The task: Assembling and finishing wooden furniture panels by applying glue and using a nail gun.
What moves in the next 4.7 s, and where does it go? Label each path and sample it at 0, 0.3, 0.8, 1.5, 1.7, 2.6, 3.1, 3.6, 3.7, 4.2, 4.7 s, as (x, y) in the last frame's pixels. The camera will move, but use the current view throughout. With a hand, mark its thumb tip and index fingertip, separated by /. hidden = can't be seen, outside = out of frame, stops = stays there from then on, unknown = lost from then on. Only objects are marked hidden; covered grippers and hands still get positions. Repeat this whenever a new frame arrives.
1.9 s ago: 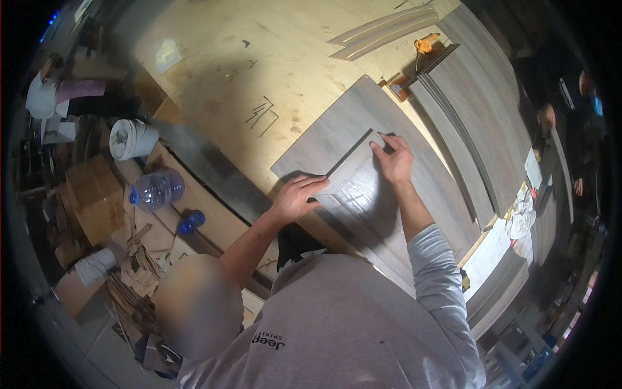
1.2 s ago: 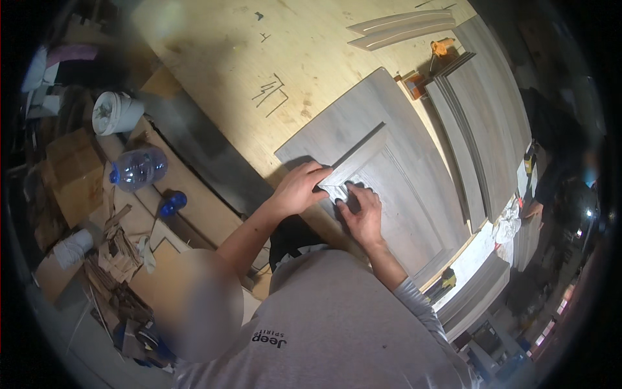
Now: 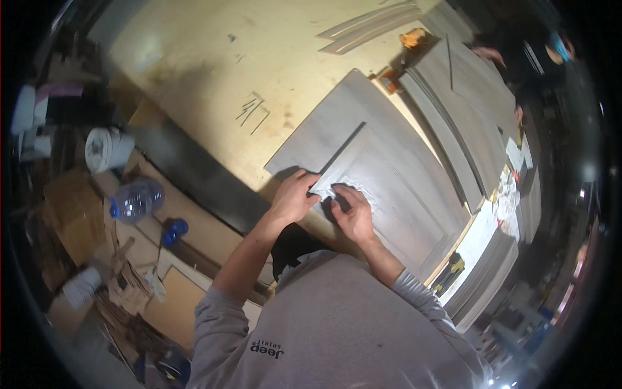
grey framed wooden cabinet door: (391, 197) (401, 206) (401, 213) (392, 219) (389, 211) (378, 240) (389, 261) (391, 265) (391, 265) (397, 268) (398, 266)
left hand: (319, 198)/(318, 178) (336, 183)/(329, 158) (341, 169)/(333, 148) (323, 158)/(314, 140) (317, 145)/(307, 132) (341, 172)/(344, 155) (397, 271)/(401, 272) (397, 271)/(401, 272) (397, 271)/(400, 272) (378, 279)/(398, 278) (379, 276)/(394, 276)
right hand: (335, 202)/(337, 188) (365, 161)/(372, 147) (361, 141)/(368, 132) (383, 163)/(394, 153) (430, 239)/(441, 238) (401, 278)/(407, 282) (381, 269)/(384, 277) (383, 271)/(386, 279) (382, 272)/(386, 279) (402, 306)/(406, 309) (449, 265)/(459, 262)

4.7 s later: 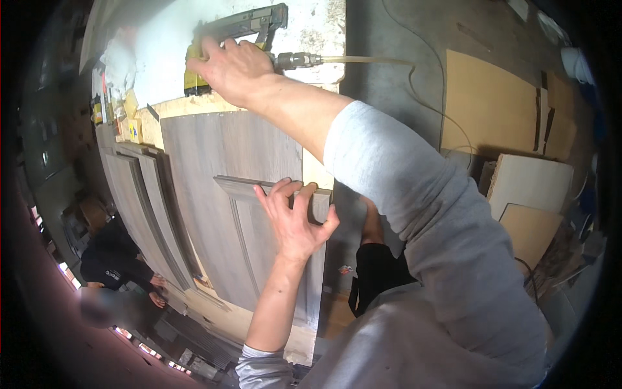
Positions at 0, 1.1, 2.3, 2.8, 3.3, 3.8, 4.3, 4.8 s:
grey framed wooden cabinet door: (277, 255) (295, 263) (268, 280) (262, 291) (262, 287) (261, 288) (261, 289) (273, 295)
yellow pneumatic nail gun: (233, 51) (368, 223) (404, 194) (410, 196) (404, 212) (401, 220) (399, 226) (376, 253)
left hand: (329, 208)/(312, 185) (321, 211)/(303, 190) (344, 269)/(335, 256) (284, 236)/(261, 232) (284, 240)/(261, 233) (283, 230)/(261, 228) (284, 233)/(262, 231) (329, 265)/(307, 257)
right hand: (217, 76)/(196, 66) (369, 249)/(361, 206) (414, 216)/(402, 168) (417, 220)/(405, 166) (414, 236)/(400, 185) (409, 245)/(399, 191) (404, 252)/(395, 199) (387, 274)/(365, 238)

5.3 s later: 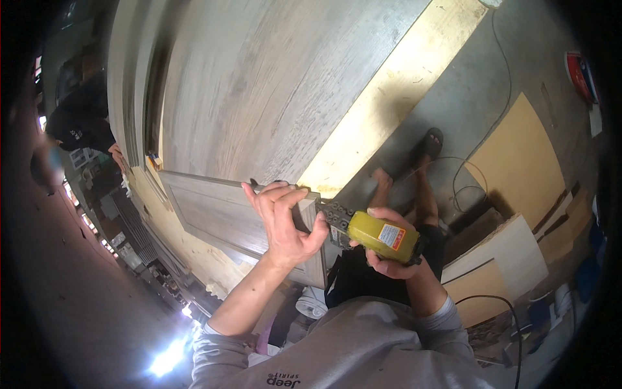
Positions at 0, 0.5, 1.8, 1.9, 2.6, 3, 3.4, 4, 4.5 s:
grey framed wooden cabinet door: (233, 220) (233, 220) (253, 198) (246, 206) (263, 153) (269, 162) (275, 177) (267, 194) (268, 198)
yellow pneumatic nail gun: (373, 233) (372, 234) outside stops
left hand: (322, 215)/(302, 191) (320, 215)/(302, 192) (265, 245)/(261, 241) (264, 236)/(266, 229) (234, 175)/(219, 169) (232, 137)/(218, 124) (232, 142)/(222, 123) (353, 119)/(363, 99) (353, 126)/(363, 107)
right hand: (373, 265)/(368, 209) (373, 268)/(367, 209) (257, 135)/(248, 107) (275, 181)/(267, 155) (305, 234)/(310, 225) (298, 188)/(316, 202) (292, 221)/(302, 228) (365, 156)/(369, 168) (361, 165)/(369, 172)

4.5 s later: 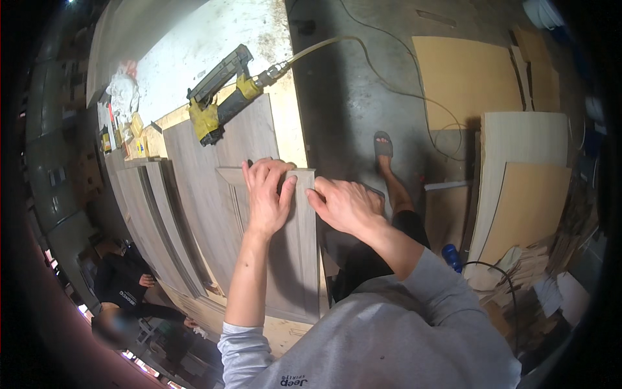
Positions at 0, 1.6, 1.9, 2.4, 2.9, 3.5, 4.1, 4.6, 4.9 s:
grey framed wooden cabinet door: (279, 245) (271, 242) (269, 243) (269, 243) (277, 244) (280, 277) stops
yellow pneumatic nail gun: (224, 97) (359, 197) (354, 197) (355, 195) (383, 180) (378, 162) (361, 200) (346, 216) (345, 217)
left hand: (294, 180)/(290, 167) (309, 189)/(295, 168) (306, 189)/(293, 168) (307, 189)/(294, 168) (322, 199)/(305, 180) (291, 215)/(264, 218) (308, 229)/(282, 226) (325, 239)/(297, 234) (325, 240)/(297, 233)
right hand: (313, 195)/(324, 195) (365, 221)/(352, 183) (357, 220)/(346, 182) (358, 219)/(348, 180) (390, 205)/(380, 158) (397, 180)/(376, 141) (386, 217)/(355, 187) (366, 234)/(340, 207) (367, 233)/(339, 211)

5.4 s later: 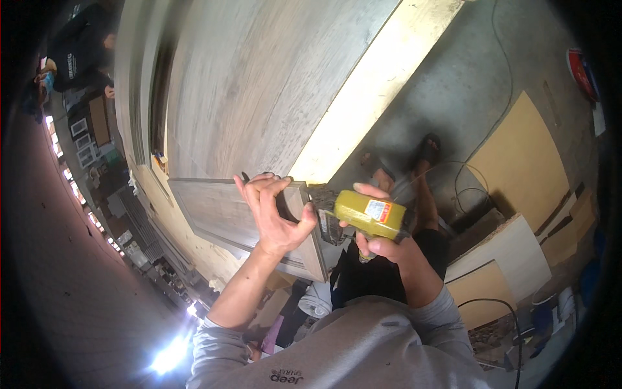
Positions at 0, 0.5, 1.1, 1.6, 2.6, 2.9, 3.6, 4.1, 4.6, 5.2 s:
grey framed wooden cabinet door: (236, 220) (230, 222) (245, 210) (254, 183) (165, 180) (172, 171) (231, 156) (236, 178) (233, 177) (254, 152)
yellow pneumatic nail gun: (360, 213) (435, 234) outside outside stops
left hand: (311, 207)/(286, 180) (313, 196)/(295, 178) (288, 257)/(276, 250) (350, 220)/(364, 209) (173, 223)/(185, 212) (189, 234)/(205, 217) (258, 234)/(242, 226) (243, 233)/(227, 228) (269, 213)/(272, 207) (246, 170)/(252, 167)
right hand: (370, 246)/(355, 194) (455, 275)/(448, 185) (395, 25)/outside (268, 45)/(240, 6) (180, 4)/outside outside (333, 70)/(303, 56) (340, 126)/(311, 92) (228, 117)/(223, 101) (309, 146)/(322, 119)

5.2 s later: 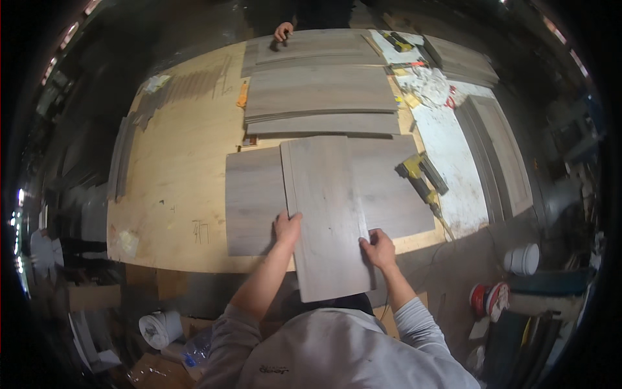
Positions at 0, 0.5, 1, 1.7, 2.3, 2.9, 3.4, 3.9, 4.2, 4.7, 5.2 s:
grey framed wooden cabinet door: (327, 216) (313, 213) (309, 210) (319, 206) (317, 204) (320, 212) (318, 215) (333, 202) (330, 214) stops
left hand: (299, 215)/(288, 212) (256, 234)/(243, 214) (240, 250)/(232, 236) (248, 245)/(243, 231) (250, 243)/(246, 229) (238, 218)/(235, 216) (230, 220)/(230, 222) (262, 224)/(255, 208) (357, 244)/(365, 225) (363, 233)/(374, 218) (367, 235)/(375, 220)
right hand: (360, 240)/(371, 235) (351, 245)/(354, 230) (389, 235)/(388, 218) (401, 227)/(399, 212) (402, 227)/(404, 208) (396, 194)/(399, 191) (392, 190)/(394, 189) (395, 204)/(397, 196) (400, 233)/(402, 217) (401, 227)/(402, 212) (409, 184)/(417, 156)

